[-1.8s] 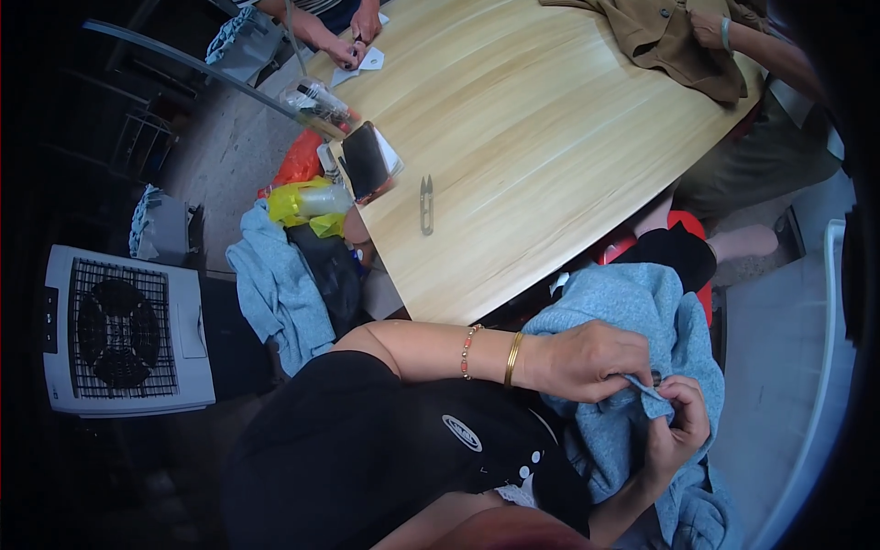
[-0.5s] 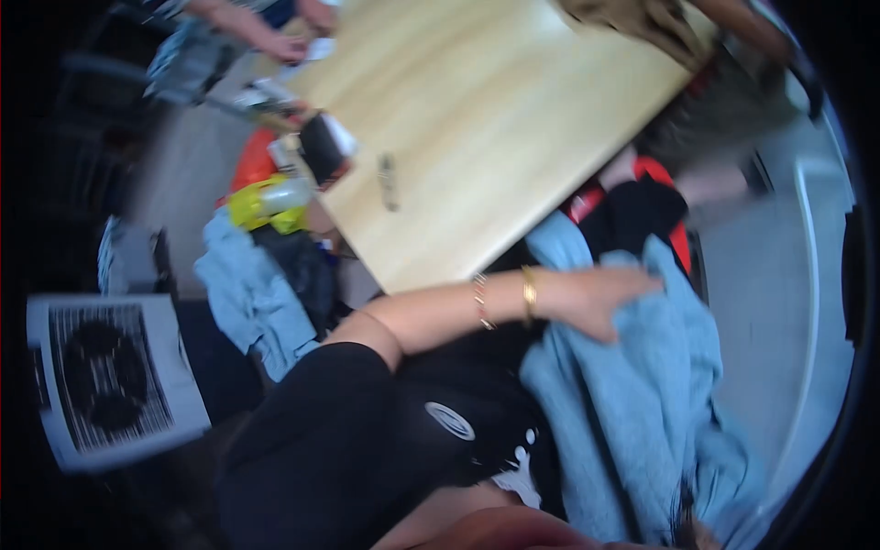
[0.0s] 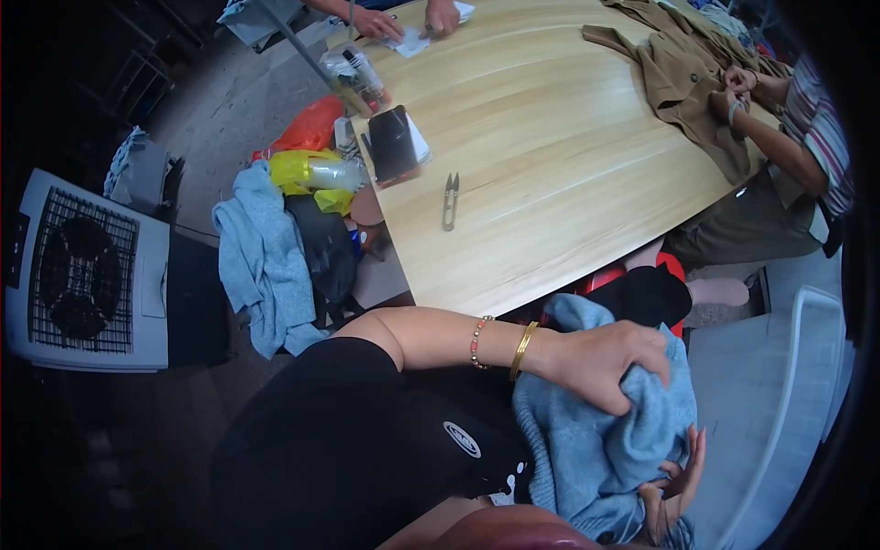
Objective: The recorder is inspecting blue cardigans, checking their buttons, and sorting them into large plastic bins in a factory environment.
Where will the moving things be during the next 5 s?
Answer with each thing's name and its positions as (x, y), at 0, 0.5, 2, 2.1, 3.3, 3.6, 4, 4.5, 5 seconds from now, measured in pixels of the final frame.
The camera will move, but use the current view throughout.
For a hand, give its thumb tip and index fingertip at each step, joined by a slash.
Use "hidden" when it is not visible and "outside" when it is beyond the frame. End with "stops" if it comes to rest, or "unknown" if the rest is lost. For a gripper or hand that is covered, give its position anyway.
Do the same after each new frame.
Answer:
light blue knit cardigan: (605, 419) (586, 419) hidden hidden outside stops
light blue knit cardigan: (677, 536) (677, 536) (677, 536) (677, 536) (677, 536) (677, 536) (677, 536) (656, 522) (655, 522)
left hand: (618, 408)/(654, 387) (565, 364)/(615, 351) (385, 32)/(419, 22) (406, 41)/(436, 34) (582, 416)/(569, 426) (581, 421)/(574, 424) (584, 433)/(581, 436) (613, 68)/(579, 40) (567, 133)/(535, 99)
right hand: (645, 481)/(696, 428) (535, 414)/(552, 354) (742, 502)/(744, 498) (738, 501)/(740, 498) outside outside (627, 548)/(638, 538) outside/(657, 538) outside/(662, 536)

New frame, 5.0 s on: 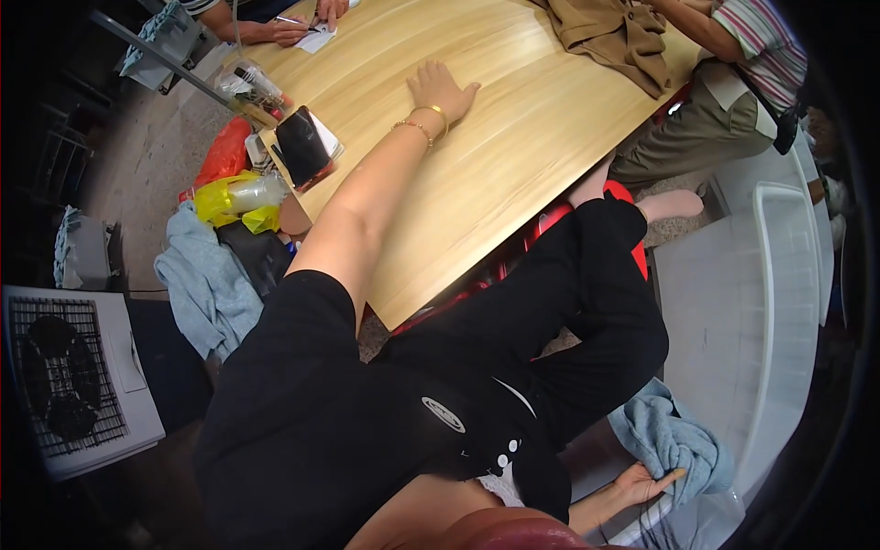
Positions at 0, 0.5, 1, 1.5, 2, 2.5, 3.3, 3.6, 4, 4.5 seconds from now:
light blue knit cardigan: (674, 443) (676, 431) (683, 389) (682, 384) (679, 398) (689, 421) (653, 431) (660, 432) (610, 432) (610, 333)
left hand: (477, 85)/(437, 61) (466, 86)/(427, 60) (443, 55)/(410, 33) unknown
right hand: (685, 472)/(687, 452) (703, 402)/(694, 378) (669, 358)/(661, 346) (685, 362)/(677, 355) (699, 375)/(694, 367) (685, 373)/(683, 369) (646, 437)/(652, 427) (661, 474)/(674, 460) (506, 514)/(505, 471) (517, 507)/(507, 489)

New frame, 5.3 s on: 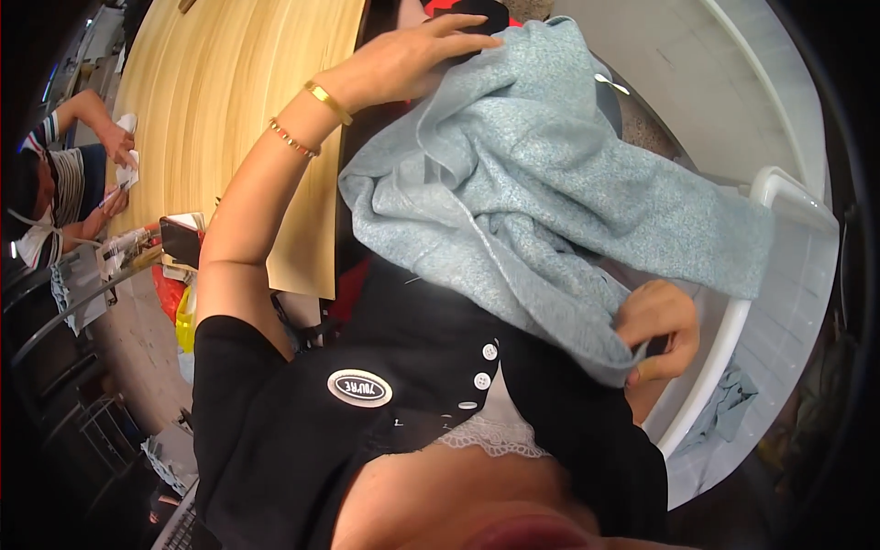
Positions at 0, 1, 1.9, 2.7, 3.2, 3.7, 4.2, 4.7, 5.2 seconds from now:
light blue knit cardigan: (523, 192) (551, 126) (535, 158) (531, 107) (539, 110) (527, 136) (535, 137) (521, 115) (530, 119)
left hand: (434, 68)/(487, 47) outside (515, 14)/outside (355, 16)/(361, 28) outside/(427, 2) (532, 7)/(535, 13) (500, 19)/(485, 21) (471, 15)/(486, 15) (557, 76)/(547, 53)

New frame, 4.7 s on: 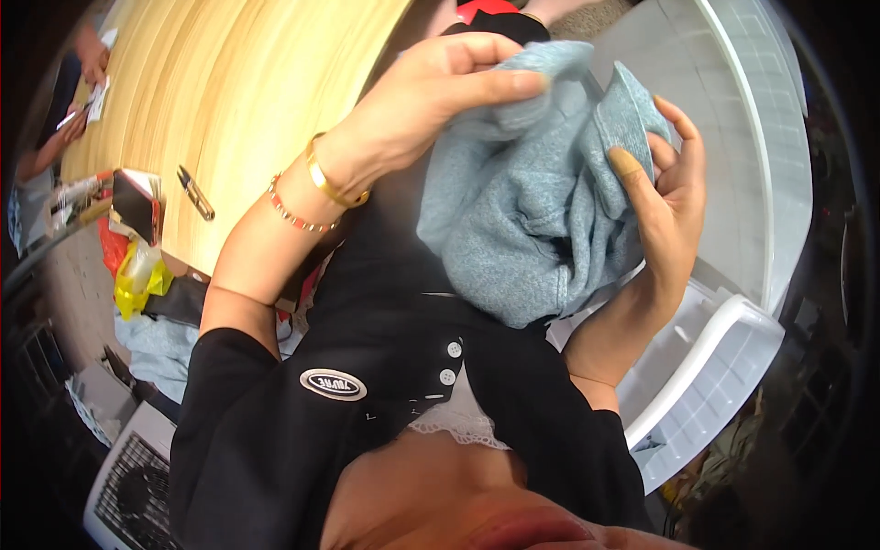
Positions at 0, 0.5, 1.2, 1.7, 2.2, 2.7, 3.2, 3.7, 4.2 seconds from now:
light blue knit cardigan: (536, 199) (549, 221) (544, 223) (540, 230) (538, 228) (545, 227) (549, 229) (546, 223) (544, 214)
left hand: (540, 84)/(549, 81) (591, 183)/(593, 154) (549, 231)/(583, 156) (543, 203)/(570, 154) (535, 193)/(564, 165) (546, 190)/(578, 172) (553, 190)/(584, 177) (593, 139)/(594, 116) (483, 105)/(480, 94)
right hand: (620, 144)/(655, 101) (588, 246)/(584, 221) (593, 221)/(600, 199) (597, 218)/(604, 171) (601, 213)/(607, 173) (603, 205)/(617, 175) (602, 210)/(620, 191) (604, 243)/(624, 210) (677, 225)/(686, 205)

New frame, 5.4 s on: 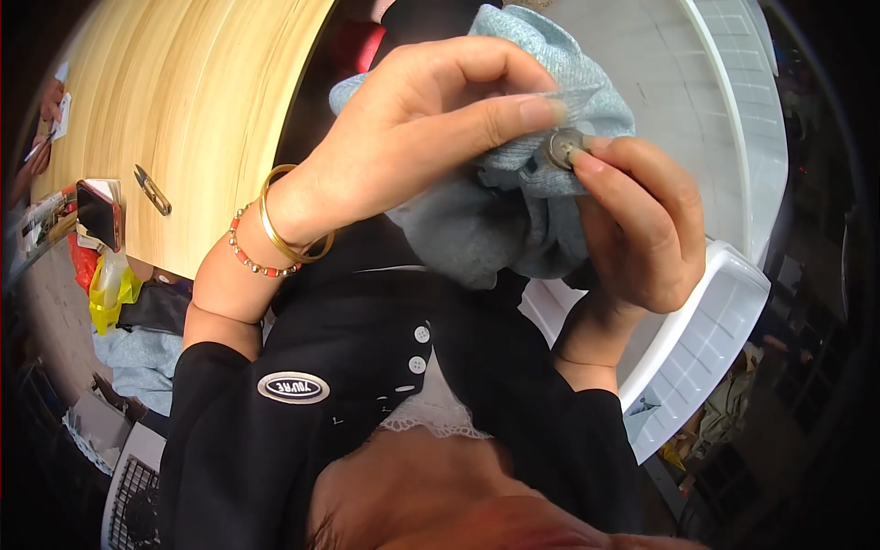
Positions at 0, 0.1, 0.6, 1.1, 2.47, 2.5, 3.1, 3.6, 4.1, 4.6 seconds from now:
light blue knit cardigan: (502, 179) (502, 186) (498, 185) (485, 178) (504, 170) (509, 170) (518, 179) (509, 174) (523, 158) (535, 164)
left hand: (544, 135)/(556, 106) (545, 174)/(562, 107) (502, 157)/(510, 100) (487, 136)/(495, 87) (495, 118)/(521, 100) (497, 117)/(524, 100) (512, 108)/(544, 94) (563, 102)/(569, 77) (366, 114)/(387, 102) (302, 115)/(300, 113)
right hand: (571, 172)/(583, 154) (574, 172)/(587, 155) (552, 154)/(548, 124) (542, 138)/(549, 74) (559, 140)/(564, 115) (558, 139)/(564, 115) (564, 145)/(580, 123) (614, 187)/(622, 164) (595, 200)/(603, 168) (666, 224)/(678, 214)

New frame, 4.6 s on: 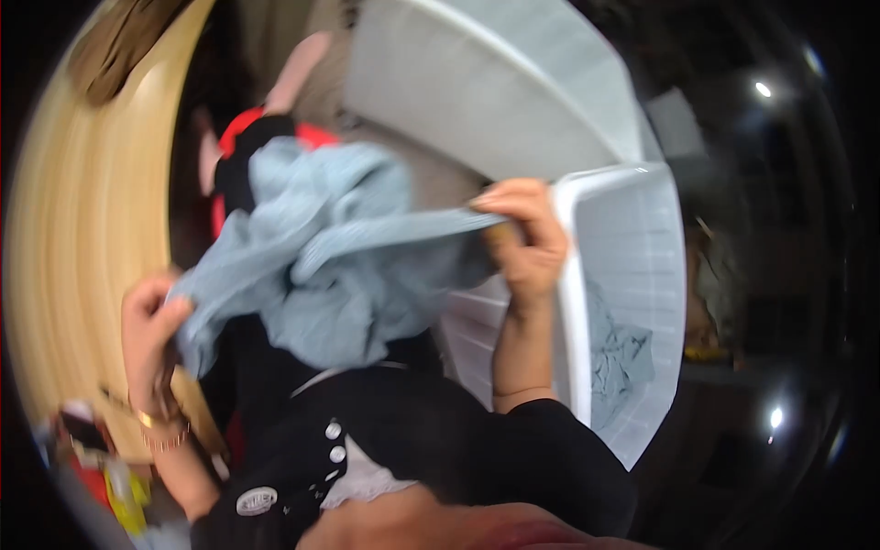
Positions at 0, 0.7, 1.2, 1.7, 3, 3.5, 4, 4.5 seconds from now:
light blue knit cardigan: (337, 254) (302, 288) (304, 293) (308, 291) (332, 262) (331, 251) (324, 271) (307, 274)
left hand: (182, 302)/(182, 298) (339, 308)/(306, 231) (301, 300)/(284, 256) (303, 303)/(289, 276) (320, 240)/(319, 221) (279, 314)/(267, 294) (261, 342)/(263, 331) (345, 308)/(327, 293)
right hand: (479, 220)/(481, 205) (364, 289)/(328, 266) (344, 272)/(280, 231) (344, 272)/(324, 251) (422, 228)/(413, 200) (468, 192)/(457, 177) (504, 208)/(497, 191) (362, 337)/(342, 348)

